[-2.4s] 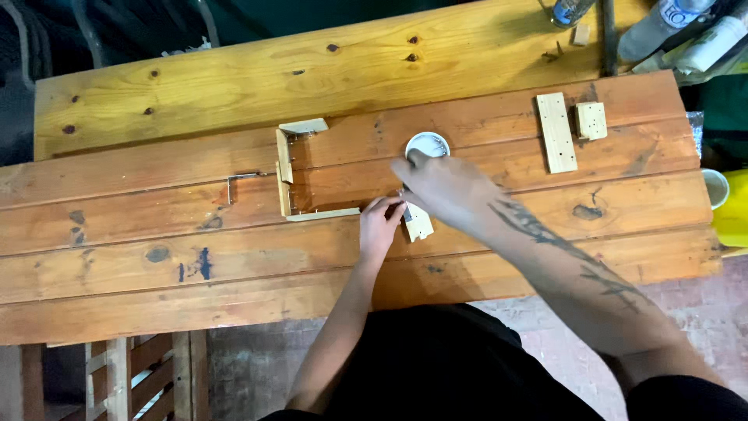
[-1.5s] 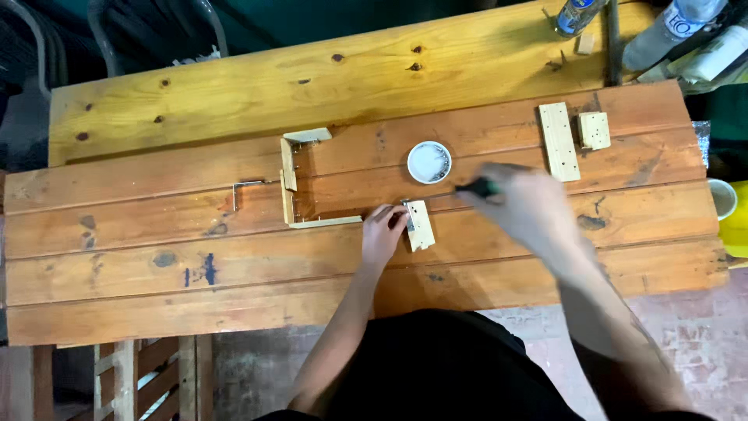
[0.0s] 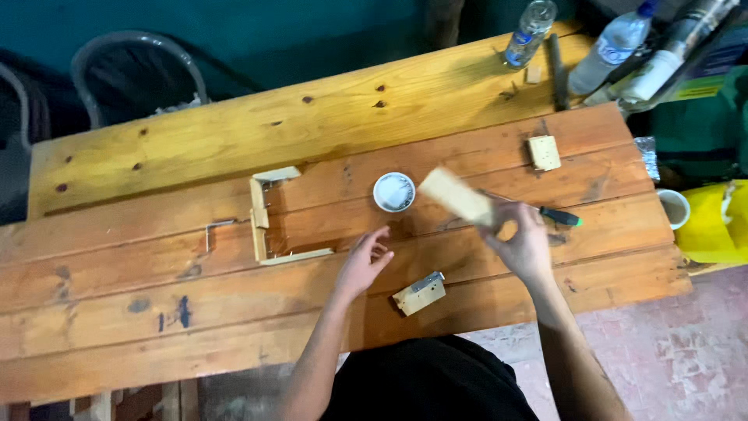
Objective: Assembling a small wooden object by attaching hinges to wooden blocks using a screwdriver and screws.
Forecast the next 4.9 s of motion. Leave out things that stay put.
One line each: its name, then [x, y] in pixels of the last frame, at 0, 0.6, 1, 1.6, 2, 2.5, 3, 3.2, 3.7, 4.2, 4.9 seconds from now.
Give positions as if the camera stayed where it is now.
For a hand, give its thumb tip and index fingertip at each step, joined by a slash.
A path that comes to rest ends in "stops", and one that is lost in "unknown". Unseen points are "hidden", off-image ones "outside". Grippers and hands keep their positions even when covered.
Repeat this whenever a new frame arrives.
long drilled wooden plank: [458, 196] [408, 253] stops
short wooden block with metal hinge: [420, 294] [420, 294] [419, 295] [371, 273] [365, 259] [366, 257] stops
left hand: [392, 255]/[388, 227] [388, 285]/[373, 266] [405, 321]/[392, 285] [371, 301]/[355, 267] [373, 281]/[353, 249] [377, 276]/[358, 250] [379, 271]/[360, 253] [378, 270]/[360, 252] [377, 269]/[358, 260] [409, 281]/[398, 271] [399, 264]/[383, 255]
right hand: [483, 230]/[496, 214] [433, 263]/[430, 236] [445, 287]/[438, 273] [406, 257]/[406, 250] [398, 258]/[397, 248] [395, 254]/[395, 246] [396, 251]/[394, 246] [396, 250]/[396, 247] [396, 250]/[394, 246] [396, 251]/[396, 244] [401, 185]/[402, 186]

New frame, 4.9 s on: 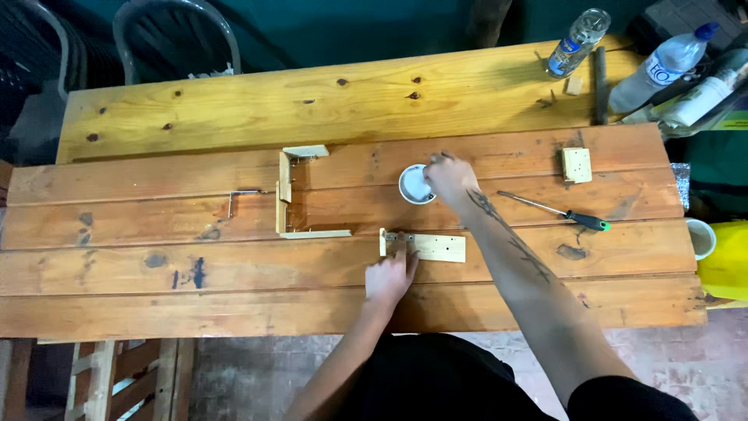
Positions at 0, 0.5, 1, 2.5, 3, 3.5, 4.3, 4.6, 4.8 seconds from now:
screwdriver with black and green handle: [559, 213] [559, 213] [559, 213] [559, 213] [547, 208] [516, 228] [432, 226] [415, 232] [410, 234]
long drilled wooden plank: [425, 248] [426, 246] [424, 248] [413, 261] stops
short wooden block with metal hinge: [385, 241] [385, 242] [385, 242] [381, 219] stops
left hand: [419, 256]/[403, 246] [413, 257]/[402, 237] [413, 262]/[401, 234] [405, 250]/[405, 236] stops
right hand: [429, 180]/[429, 180] [419, 221]/[422, 217] [417, 239]/[414, 234] [407, 239]/[408, 236] [534, 219]/[554, 201] [528, 235]/[535, 221] [434, 229]/[437, 210] [419, 234]/[409, 218] [426, 235]/[411, 222]

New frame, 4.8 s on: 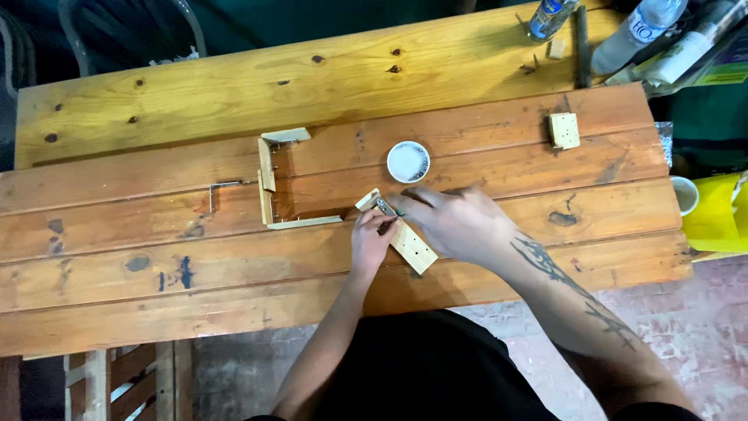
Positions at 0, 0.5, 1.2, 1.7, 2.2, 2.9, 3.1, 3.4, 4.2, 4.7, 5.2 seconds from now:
screwdriver with black and green handle: [402, 212] [403, 205] [400, 211] [401, 214] [399, 207] [379, 212] [381, 207] [453, 203] [485, 208] stops
short wooden block with metal hinge: [368, 200] [368, 200] [368, 201] [368, 201] [367, 200] [370, 200] [370, 201] [372, 196] [383, 191] [384, 186] [381, 185]
right hand: [419, 211]/[402, 199] [392, 218]/[400, 203] [400, 220]/[414, 214] [402, 221]/[420, 214] [412, 221]/[410, 221] [395, 220]/[389, 227] [387, 217]/[395, 211] [458, 205]/[462, 196] [415, 173]/[411, 173] stops

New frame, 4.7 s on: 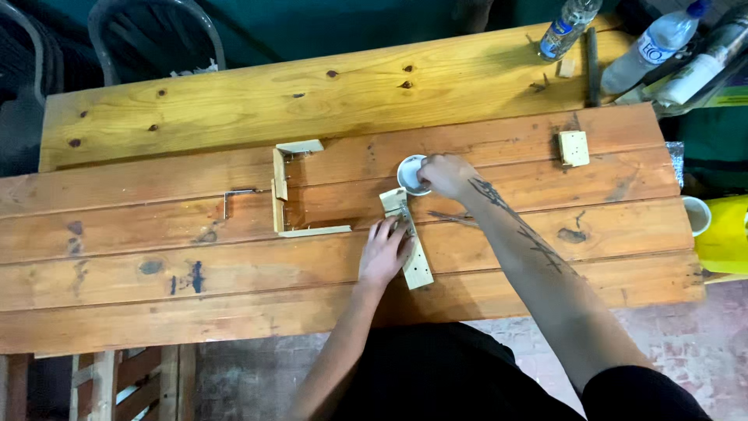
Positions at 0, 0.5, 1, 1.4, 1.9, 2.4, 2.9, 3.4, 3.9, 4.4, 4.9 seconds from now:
screwdriver with black and green handle: [465, 220] [465, 220] [465, 220] [465, 220] [465, 220] [465, 220] [465, 220] [486, 227] [516, 209] [428, 193] [423, 191]
left hand: [411, 241]/[407, 226] [411, 242]/[407, 231] [413, 241]/[407, 229] [415, 238]/[404, 231] [406, 229]/[402, 228] [400, 230]/[404, 213] [404, 224]/[406, 214] [409, 220]/[407, 216] stops
right hand: [426, 182]/[424, 183] [429, 185]/[422, 182] [415, 214]/[411, 210] [411, 215]/[408, 211] [407, 214]/[409, 209] [406, 213]/[409, 212] [408, 216]/[411, 213] [498, 247]/[498, 227] [500, 222]/[516, 201] [425, 203]/[431, 187] [418, 199]/[426, 177]

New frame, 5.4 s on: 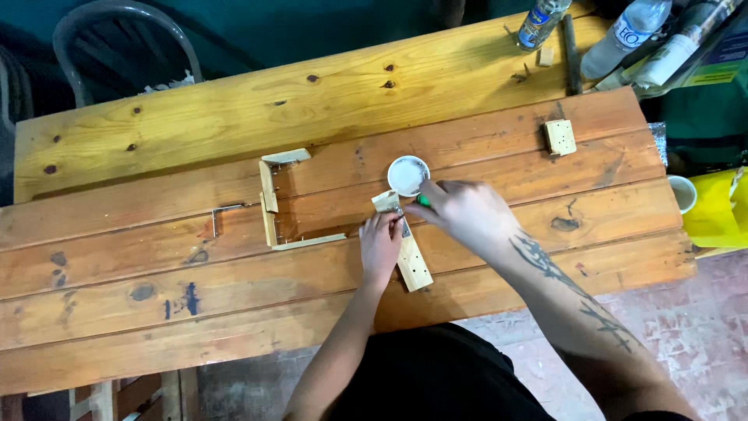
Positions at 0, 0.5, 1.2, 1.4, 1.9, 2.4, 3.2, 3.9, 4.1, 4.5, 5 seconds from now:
screwdriver with black and green handle: [418, 201] [420, 199] [412, 200] [407, 203] [419, 193] [417, 201] [405, 191] [407, 202] [408, 194] [414, 195] [407, 202]
right hand: [411, 208]/[428, 198] [422, 200]/[420, 194] [399, 217]/[425, 206] [400, 228]/[397, 207] [408, 217]/[412, 191] [392, 205]/[435, 214] [427, 212]/[401, 198] [441, 215]/[418, 218] [427, 206]/[412, 206] [416, 205]/[423, 195] [428, 206]/[422, 219]

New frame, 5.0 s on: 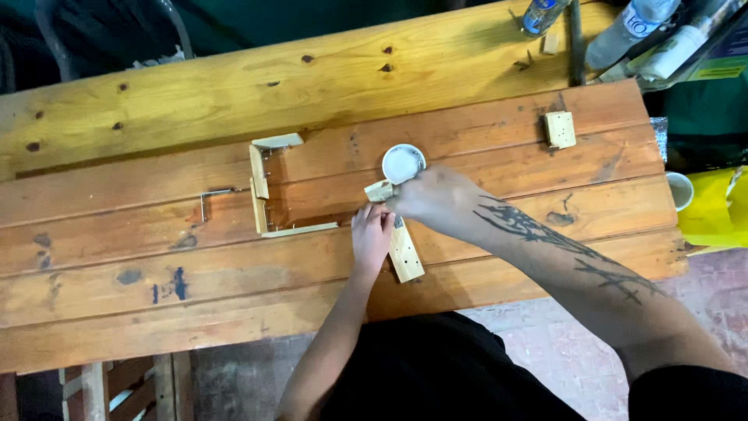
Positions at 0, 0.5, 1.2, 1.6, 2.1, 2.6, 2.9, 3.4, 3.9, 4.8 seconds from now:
screwdriver with black and green handle: [399, 193] [399, 194] [397, 201] [389, 197] [396, 196] [401, 195] [474, 212] [495, 217] stops
short wooden block with metal hinge: [379, 191] [379, 192] [378, 191] [378, 191] [379, 192] [379, 191] [379, 192] [380, 193] [386, 193] [444, 230]
left hand: [392, 215]/[388, 215] [392, 215]/[388, 215] [393, 214]/[388, 214] [394, 212]/[388, 213] [395, 213]/[388, 214] [396, 214]/[390, 213] [394, 215]/[390, 211] [418, 260]/[380, 238] [411, 265]/[372, 238] [376, 268]/[379, 256]
right hand: [420, 197]/[414, 212] [422, 197]/[424, 203] [413, 193]/[419, 198] [414, 197]/[410, 208] [406, 197]/[411, 199] [410, 196]/[413, 198] [482, 221]/[485, 208] [472, 210]/[484, 188] [398, 198]/[392, 189] [450, 241]/[456, 240]

